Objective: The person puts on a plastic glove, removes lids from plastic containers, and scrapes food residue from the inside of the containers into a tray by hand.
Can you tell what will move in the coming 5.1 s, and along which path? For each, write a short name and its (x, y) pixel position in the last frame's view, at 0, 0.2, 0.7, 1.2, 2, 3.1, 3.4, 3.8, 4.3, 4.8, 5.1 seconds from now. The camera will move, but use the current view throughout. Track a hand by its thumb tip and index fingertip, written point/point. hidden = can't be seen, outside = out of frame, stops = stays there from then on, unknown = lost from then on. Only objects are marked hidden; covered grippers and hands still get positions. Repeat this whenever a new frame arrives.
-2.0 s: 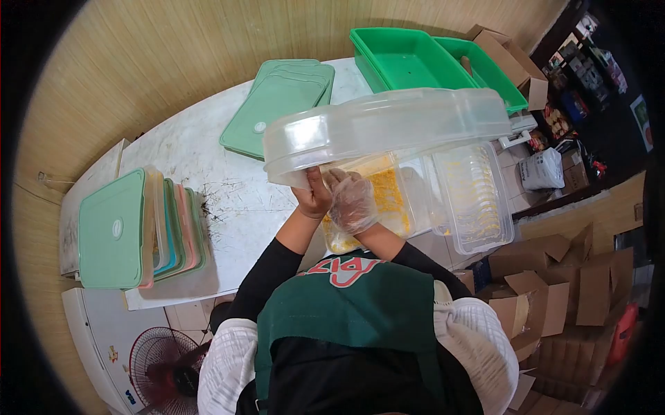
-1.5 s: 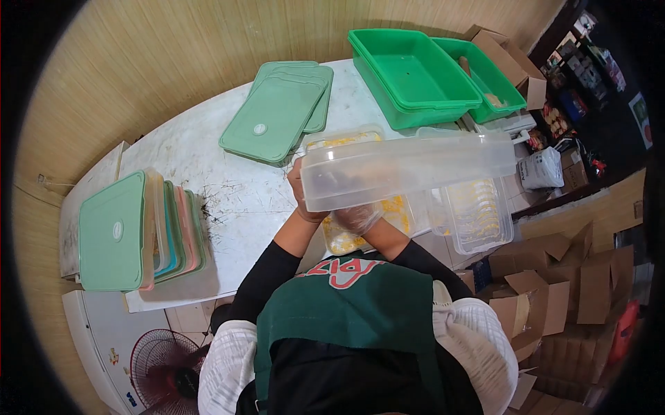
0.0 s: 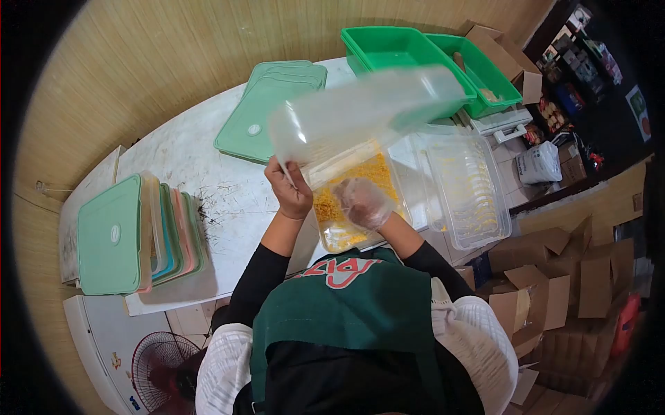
clear ribbed plastic container: (366, 116) (310, 104) (342, 146) (359, 128) (473, 181) (458, 164) stops
green plastic lid: (110, 236) (110, 236) (110, 236) (110, 236) (110, 236) (109, 240) (108, 238) (92, 239) (47, 240) (234, 94) (273, 119)
left hand: (296, 164)/(289, 157) (271, 162)/(269, 160) (287, 185)/(276, 168) (324, 171)/(315, 155) (298, 197)/(297, 193) (139, 270)/(127, 269) (138, 267)/(130, 269) (105, 280)/(99, 284) (72, 309)/(71, 319) (180, 150)/(174, 151) (216, 139)/(219, 139)
right hand: (344, 199)/(335, 190) (367, 179)/(369, 165) (355, 183)/(355, 157) (441, 149)/(438, 146) (509, 218)/(505, 219) (520, 162)/(534, 167) (508, 155)/(521, 159) (499, 155)/(511, 155) (493, 157)/(505, 155) (488, 167)/(500, 162) (484, 174)/(496, 168)

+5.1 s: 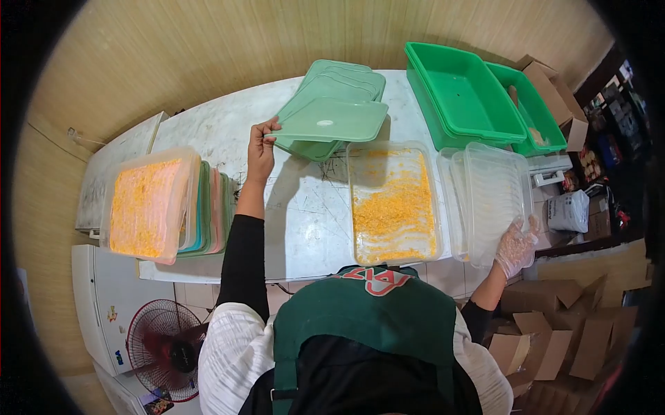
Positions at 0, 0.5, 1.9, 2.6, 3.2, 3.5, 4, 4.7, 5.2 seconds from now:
green plastic lid: (328, 121) (310, 127) stops
clear ribbed plastic container: (149, 205) (149, 205) (132, 205) (365, 143) (385, 154) (402, 161) (404, 163) stops
left hand: (270, 130)/(271, 131) (257, 148)/(254, 141) (128, 256)/(127, 257) (344, 191)/(342, 176) (359, 198)/(346, 173) (366, 203)/(356, 176) (368, 202)/(358, 177) (364, 200)/(356, 173) (362, 199)/(348, 164)
right hand: (521, 220)/(533, 217) (508, 215)/(518, 210) (473, 189)/(479, 177) (422, 188)/(437, 174) (415, 125)/(436, 117) (423, 92)/(438, 88) (393, 106)/(400, 90) (361, 129)/(356, 121) (368, 203)/(368, 197)

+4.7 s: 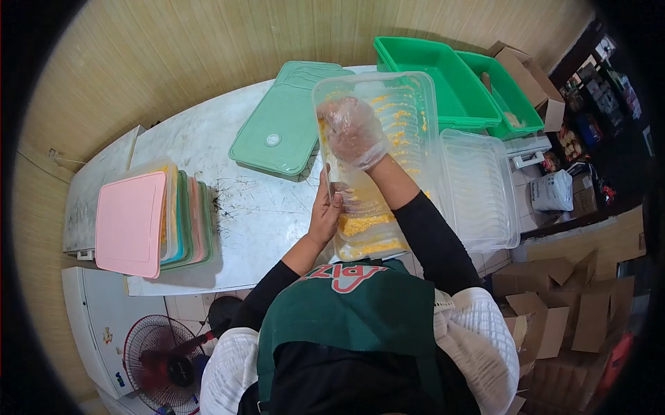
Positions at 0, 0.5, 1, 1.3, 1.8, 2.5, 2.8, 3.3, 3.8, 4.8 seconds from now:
clear ribbed plastic container: (378, 156) (380, 152) (389, 156) (376, 154) (374, 146) (392, 135) (381, 132) (391, 129) (417, 151) (435, 166)
left hand: (339, 194)/(329, 168) (337, 193)/(321, 160) (336, 191)/(326, 162) (330, 189)/(320, 160) (332, 194)/(316, 161) (350, 192)/(331, 161) (341, 187)/(319, 158) (348, 189)/(324, 157) (352, 198)/(336, 167) (360, 192)/(348, 166)
right hand: (329, 124)/(323, 116) (343, 197)/(343, 190) (354, 135)/(347, 115) (379, 125)/(375, 109) (391, 140)/(401, 132) (368, 162)/(369, 145) (384, 179)/(385, 163) (353, 196)/(346, 181) (398, 171)/(402, 157) (392, 179)/(395, 161)

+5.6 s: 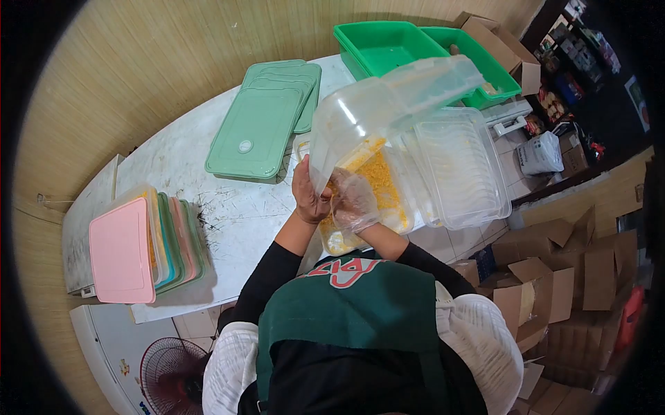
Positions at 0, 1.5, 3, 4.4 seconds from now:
clear ribbed plastic container: (393, 122) (379, 137) (381, 125) (343, 115)
left hand: (327, 190)/(307, 154) (306, 175)/(302, 155) (315, 180)/(308, 158) (303, 179)/(298, 169)
right hand: (338, 191)/(328, 175) (382, 166)/(390, 143) (329, 205)/(320, 192) (327, 213)/(324, 199)

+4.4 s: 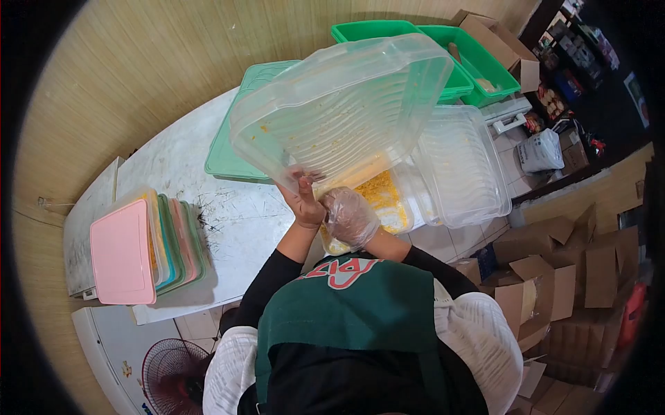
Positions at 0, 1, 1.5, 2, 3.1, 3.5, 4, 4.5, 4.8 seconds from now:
clear ribbed plastic container: (341, 114) (296, 103) (426, 143) (471, 173) (466, 160) stops
pink plastic lid: (122, 254) (122, 254) (122, 254) (122, 254) (119, 250) (108, 256) (119, 168) (261, 131) (249, 138)
left hand: (301, 179)/(296, 169) (283, 161)/(278, 162) (402, 183)/(385, 169) (217, 188)/(210, 183) (155, 291)/(144, 284) (130, 294)/(121, 291) (126, 224)/(124, 243) (211, 161)/(207, 166) (207, 167)/(205, 167)
right hand: (326, 212)/(323, 199) (382, 173)/(401, 148) (492, 175)/(491, 168) (530, 216)/(528, 214) (527, 180)/(541, 187) (528, 176)/(543, 184) (525, 173)/(543, 176) (523, 183)/(539, 181) (518, 177)/(534, 173)

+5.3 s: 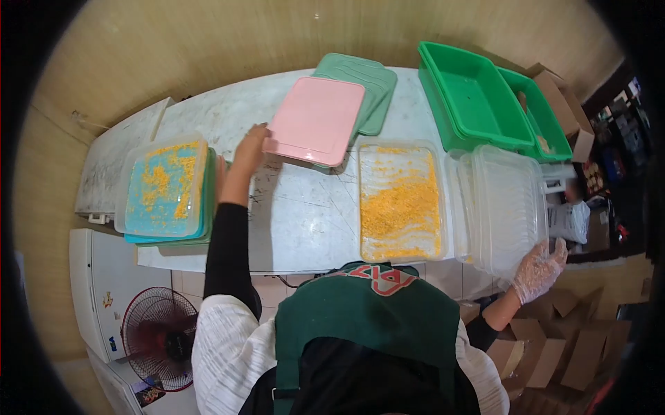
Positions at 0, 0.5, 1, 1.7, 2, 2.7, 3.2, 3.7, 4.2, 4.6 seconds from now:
smooth translucent plastic container: (161, 187) (162, 190) (152, 186) (386, 153) (407, 171) (409, 162) (411, 154) (420, 163) (413, 155) (424, 158)
left hand: (263, 141)/(268, 133) (150, 221)/(144, 241) (139, 231)/(142, 235) (340, 178)/(328, 156) (368, 185)/(357, 163) (357, 175)/(352, 154) (360, 167)/(355, 145) (369, 175)/(368, 152) (360, 169)/(358, 145) (369, 174)/(368, 148)
right hand: (549, 242)/(561, 241) (547, 229)/(557, 226) (537, 218)/(548, 212) (417, 137)/(425, 117) (417, 106)/(432, 96) (385, 178)/(380, 161) (379, 178)/(367, 161) (385, 146)/(381, 134) (414, 171)/(413, 149) (435, 155)/(433, 136)

